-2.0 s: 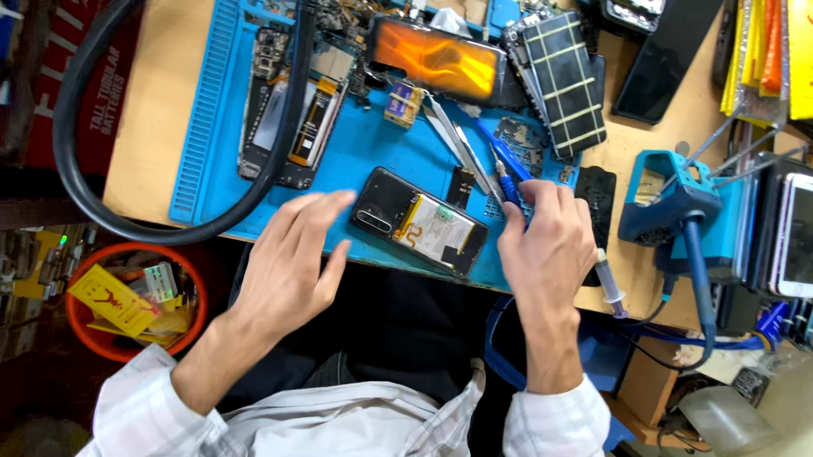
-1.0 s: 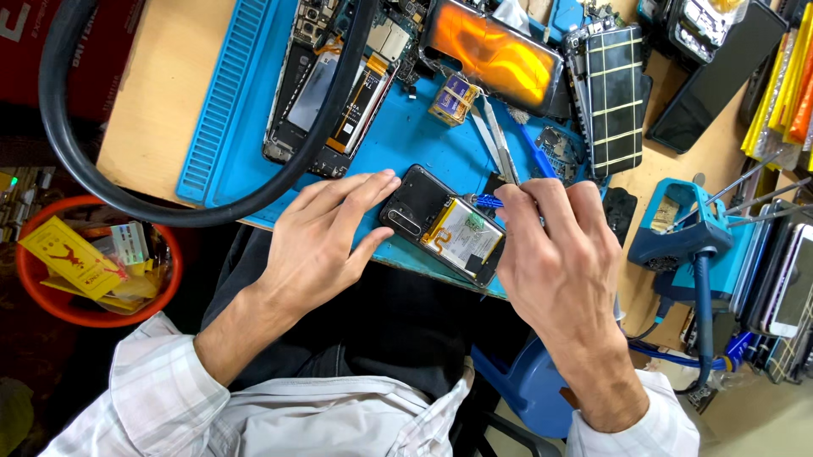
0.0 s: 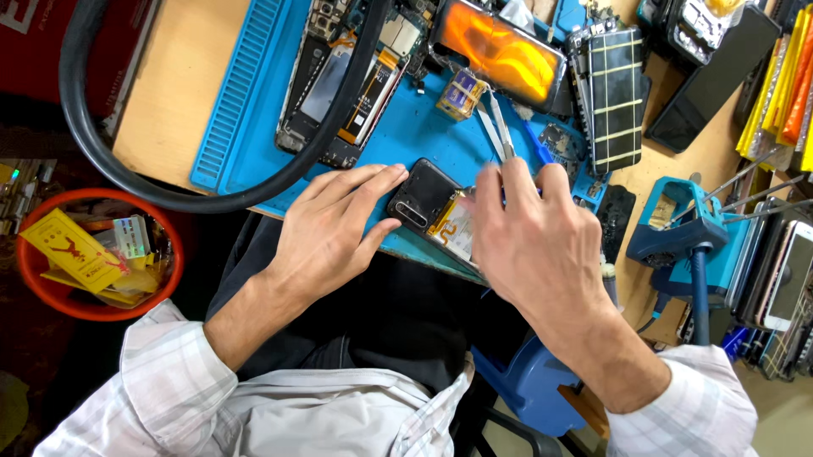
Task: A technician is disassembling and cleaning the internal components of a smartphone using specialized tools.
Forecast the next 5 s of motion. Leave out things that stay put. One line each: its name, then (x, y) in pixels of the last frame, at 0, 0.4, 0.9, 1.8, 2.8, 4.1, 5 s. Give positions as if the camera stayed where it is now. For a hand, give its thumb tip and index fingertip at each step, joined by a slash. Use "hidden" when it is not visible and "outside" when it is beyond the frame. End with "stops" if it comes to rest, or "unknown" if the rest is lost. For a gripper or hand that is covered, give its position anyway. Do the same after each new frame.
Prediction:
blue precision screwdriver: (503, 197) (496, 195) (497, 195) (495, 189) (582, 116) (639, 225) (633, 255)
glossy phone back cover with black inner side: (499, 53) (499, 53) (499, 53) (499, 53) (499, 53) (584, 183) (567, 203)
left hand: (396, 215)/(401, 171) (396, 217)/(400, 173) (396, 216)/(400, 171) (407, 214)/(407, 186) (426, 189)/(431, 189) (432, 205)/(445, 205) (560, 183)/(562, 191)
right hand: (466, 184)/(498, 192) (456, 197)/(486, 189) (493, 179)/(492, 201) (499, 180)/(499, 184) (577, 108)/(580, 105) (599, 220)/(617, 197) (602, 242)/(619, 222)

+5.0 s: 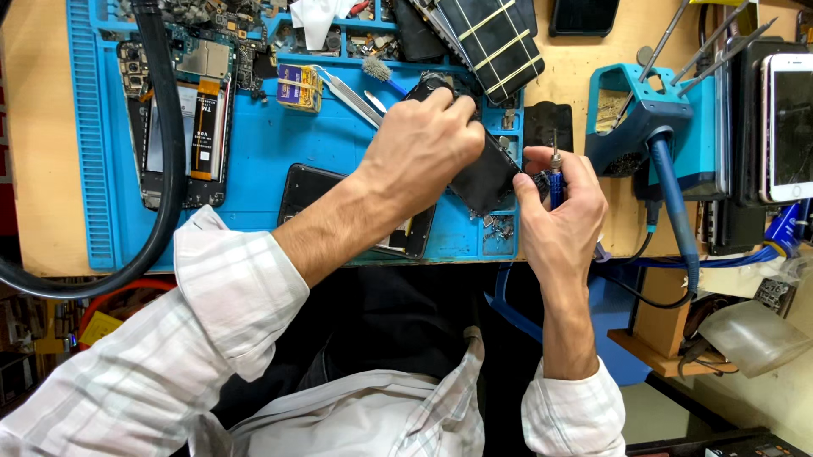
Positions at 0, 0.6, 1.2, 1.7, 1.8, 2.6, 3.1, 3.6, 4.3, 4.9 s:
blue precision screwdriver: (555, 182) (498, 175) (356, 176) (302, 163) (283, 163) (280, 161) (279, 160) (289, 169) (359, 191) (469, 254)
glossy phone back cover with black inner side: (470, 152) (451, 142) (459, 123) stops
left hand: (455, 134)/(456, 142) (292, 208)/(277, 135) (308, 243)/(244, 153) (295, 239)/(239, 154) (294, 239)/(239, 154) (285, 242)/(219, 157) (287, 241)/(221, 153) (280, 230)/(262, 159) (277, 168)/(289, 179) (409, 144)/(419, 154)
right hand: (520, 180)/(526, 151) (460, 202)/(486, 142) (357, 162)/(360, 167) (300, 149)/(304, 156) (295, 138)/(295, 161) (270, 154)/(279, 175) (265, 189)/(232, 136) (307, 138)/(290, 162) (364, 179)/(356, 184) (468, 252)/(467, 247)

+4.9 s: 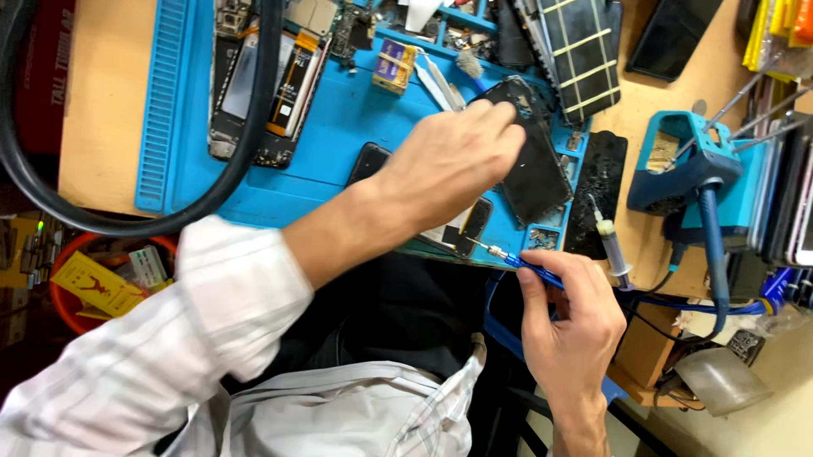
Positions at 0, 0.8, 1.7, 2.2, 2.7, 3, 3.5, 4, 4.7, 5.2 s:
blue precision screwdriver: (527, 265) (401, 173) (380, 162) (367, 155) (373, 152) (384, 171) (383, 191) (375, 196) (353, 194) (375, 191)
left hand: (479, 146)/(491, 158) (352, 214)/(328, 125) (334, 206)/(288, 118) (339, 211)/(300, 121) (338, 210)/(302, 118) (342, 212)/(324, 120) stops
right hand: (527, 263)/(526, 258) (413, 159)/(407, 166) (353, 142)/(359, 177) (343, 151)/(337, 172) (376, 135)/(359, 163) (387, 159)/(398, 170) (390, 180)/(397, 189) (353, 182)/(361, 218) (350, 179)/(344, 181) (364, 177)/(370, 200)

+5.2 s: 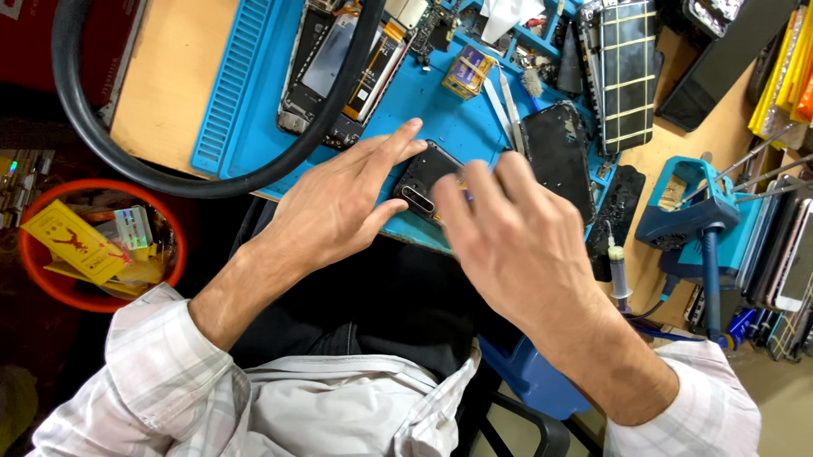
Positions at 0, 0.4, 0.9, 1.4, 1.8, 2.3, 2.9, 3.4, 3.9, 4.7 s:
blue precision screwdriver: (467, 197) (491, 199) (493, 200) (502, 201) (489, 198) (474, 196) (476, 212) (478, 225) (474, 226) (470, 226)
left hand: (399, 207)/(417, 122) (402, 208)/(420, 122) (406, 208)/(424, 126) (404, 208)/(423, 126) (402, 207)/(420, 128) (404, 207)/(424, 129) (404, 206)/(426, 135) (409, 208)/(430, 141) (409, 210)/(431, 144) (409, 210)/(435, 153)
right hand: (458, 181)/(461, 204) (475, 180)/(461, 199) (506, 188)/(507, 201) (482, 180)/(473, 220) (490, 187)/(484, 204) (475, 183)/(463, 185) (495, 183)/(508, 211) (490, 214)/(493, 225) (482, 213)/(483, 218) (486, 210)/(479, 218)

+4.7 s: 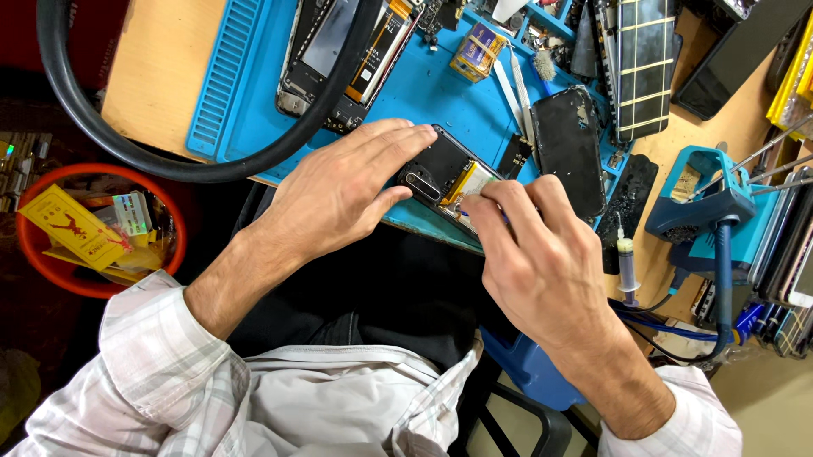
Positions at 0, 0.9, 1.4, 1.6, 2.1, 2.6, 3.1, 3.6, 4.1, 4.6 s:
blue precision screwdriver: (467, 212) (483, 219) (445, 195) (442, 190) (462, 189) (452, 185) (443, 185) (434, 185) (439, 188) (448, 182)
left hand: (406, 196)/(432, 135) (416, 198)/(431, 170) (419, 206)/(434, 119) (415, 203)/(423, 102) (414, 200)/(415, 91) (412, 202)/(414, 93) (398, 185)/(412, 93) (408, 178)/(414, 91) (404, 188)/(413, 94) (391, 193)/(417, 102)
right hand: (484, 195)/(477, 204) (492, 205)/(493, 211) (453, 185)/(455, 192) (446, 177)/(454, 186) (442, 162)/(451, 185) (383, 191)/(442, 152) (434, 173)/(423, 163) (421, 181)/(420, 178) (423, 192)/(427, 196) (439, 193)/(441, 208)

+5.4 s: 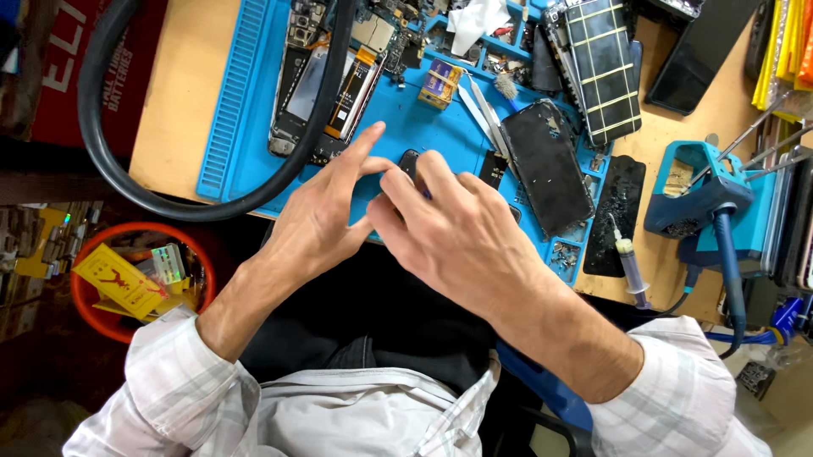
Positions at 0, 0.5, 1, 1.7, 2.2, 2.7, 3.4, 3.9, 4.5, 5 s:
blue precision screwdriver: (422, 188) (415, 195) (429, 199) (455, 221) (450, 217) (442, 221) (450, 219) (419, 209) (426, 209) (396, 211)
left hand: (375, 208)/(379, 129) (385, 214)/(378, 123) (385, 213)/(381, 122) (402, 215)/(413, 187) (402, 214)/(410, 177) (404, 211)/(405, 179) (405, 210)/(404, 178) (403, 210)/(398, 179) (406, 212)/(396, 176) (389, 193)/(392, 179)
right hand: (408, 188)/(410, 217) (399, 182)/(418, 204) (422, 188)/(432, 197) (430, 221)/(440, 200) (423, 214)/(438, 204) (422, 207)/(434, 202) (424, 209)/(442, 205) (418, 195)/(420, 201) (426, 185)/(407, 195) (396, 199)/(382, 204)

